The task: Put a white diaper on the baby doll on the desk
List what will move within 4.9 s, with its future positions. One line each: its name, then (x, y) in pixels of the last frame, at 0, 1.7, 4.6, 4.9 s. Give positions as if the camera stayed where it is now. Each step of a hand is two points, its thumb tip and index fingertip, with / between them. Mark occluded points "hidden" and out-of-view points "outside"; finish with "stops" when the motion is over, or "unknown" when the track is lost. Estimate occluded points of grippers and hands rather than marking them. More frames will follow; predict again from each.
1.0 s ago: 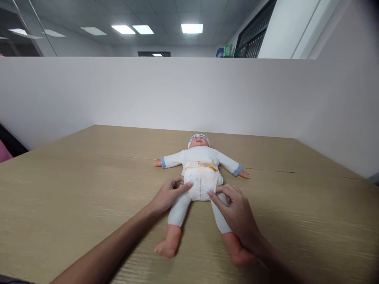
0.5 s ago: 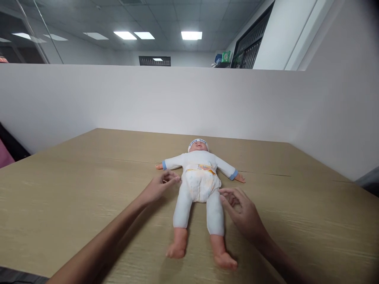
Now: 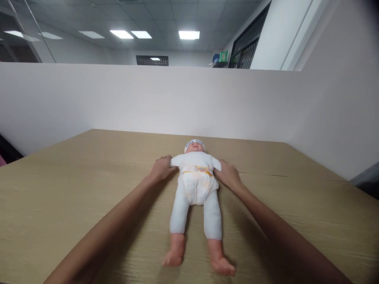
baby doll in white outfit: (196, 174) outside outside outside
white diaper with orange print: (197, 186) outside hidden outside
right hand: (215, 168)/(217, 167) outside unknown

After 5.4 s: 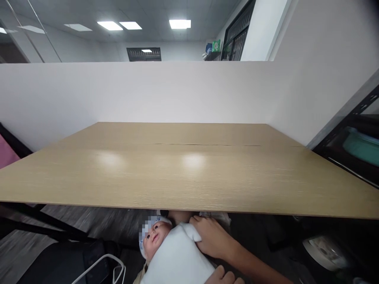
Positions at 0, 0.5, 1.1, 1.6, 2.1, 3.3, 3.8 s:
baby doll in white outfit: (184, 267) (195, 270) (209, 219) (202, 202) (196, 169) (193, 143) (192, 141)
right hand: (199, 238)/(191, 231) (218, 256)/(200, 230) (237, 191)/(238, 190) (232, 189)/(231, 187) (219, 162)/(219, 160) (217, 144)/(218, 139) (217, 143)/(218, 138)

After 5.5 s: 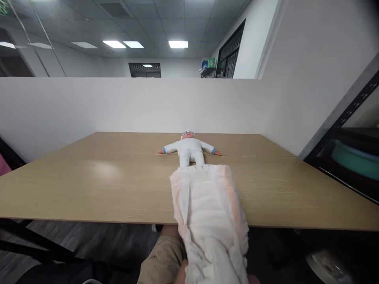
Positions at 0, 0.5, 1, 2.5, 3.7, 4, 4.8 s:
baby doll in white outfit: (190, 149) (190, 149) (190, 149) (184, 139) (186, 145) (186, 146) (186, 143)
white diaper with orange print: hidden hidden (200, 236) (195, 195) (189, 169) stops

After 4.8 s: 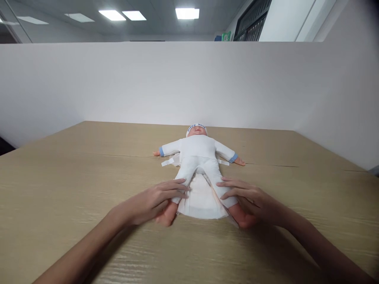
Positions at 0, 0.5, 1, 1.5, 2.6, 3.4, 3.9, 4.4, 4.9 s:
white diaper with orange print: (201, 196) (200, 189) (199, 160) (196, 171) (198, 184) (198, 185) (194, 180) (193, 186) (197, 185)
left hand: (174, 203)/(191, 201) (187, 196)/(186, 198) (189, 140)/(186, 146) (190, 152)/(190, 153) (220, 175)/(216, 162) (218, 179)/(216, 154) (168, 172)/(163, 171) (167, 163)/(157, 172) (186, 155)/(183, 158)
right hand: (235, 198)/(224, 201) (222, 196)/(213, 193) (211, 145)/(207, 149) (207, 150)/(202, 154) (227, 178)/(236, 186) (215, 176)/(209, 163) (200, 170)/(197, 166) (183, 166)/(191, 167) (189, 158)/(194, 167)

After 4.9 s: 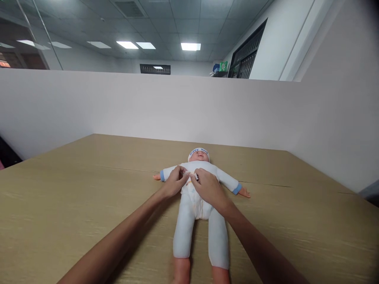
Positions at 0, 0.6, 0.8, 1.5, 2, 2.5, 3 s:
left hand: (190, 171)/(187, 175) (201, 220)/(198, 230) (200, 221)/(194, 217) (199, 215)/(189, 219) (197, 214)/(193, 215) (196, 208)/(184, 197) (195, 180)/(195, 177)
right hand: (193, 174)/(197, 183) (204, 233)/(203, 231) (210, 220)/(210, 221) (207, 222)/(204, 219) (205, 223)/(207, 221) (213, 210)/(218, 208) (216, 194)/(211, 179)

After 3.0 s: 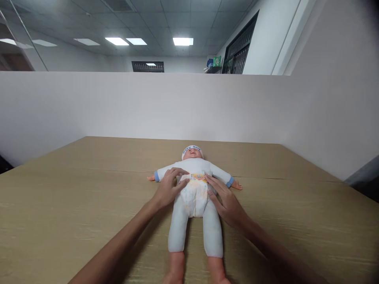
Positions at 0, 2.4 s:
baby doll in white outfit: (194, 179) outside
white diaper with orange print: (195, 195) outside
right hand: (209, 191)/(205, 177) outside

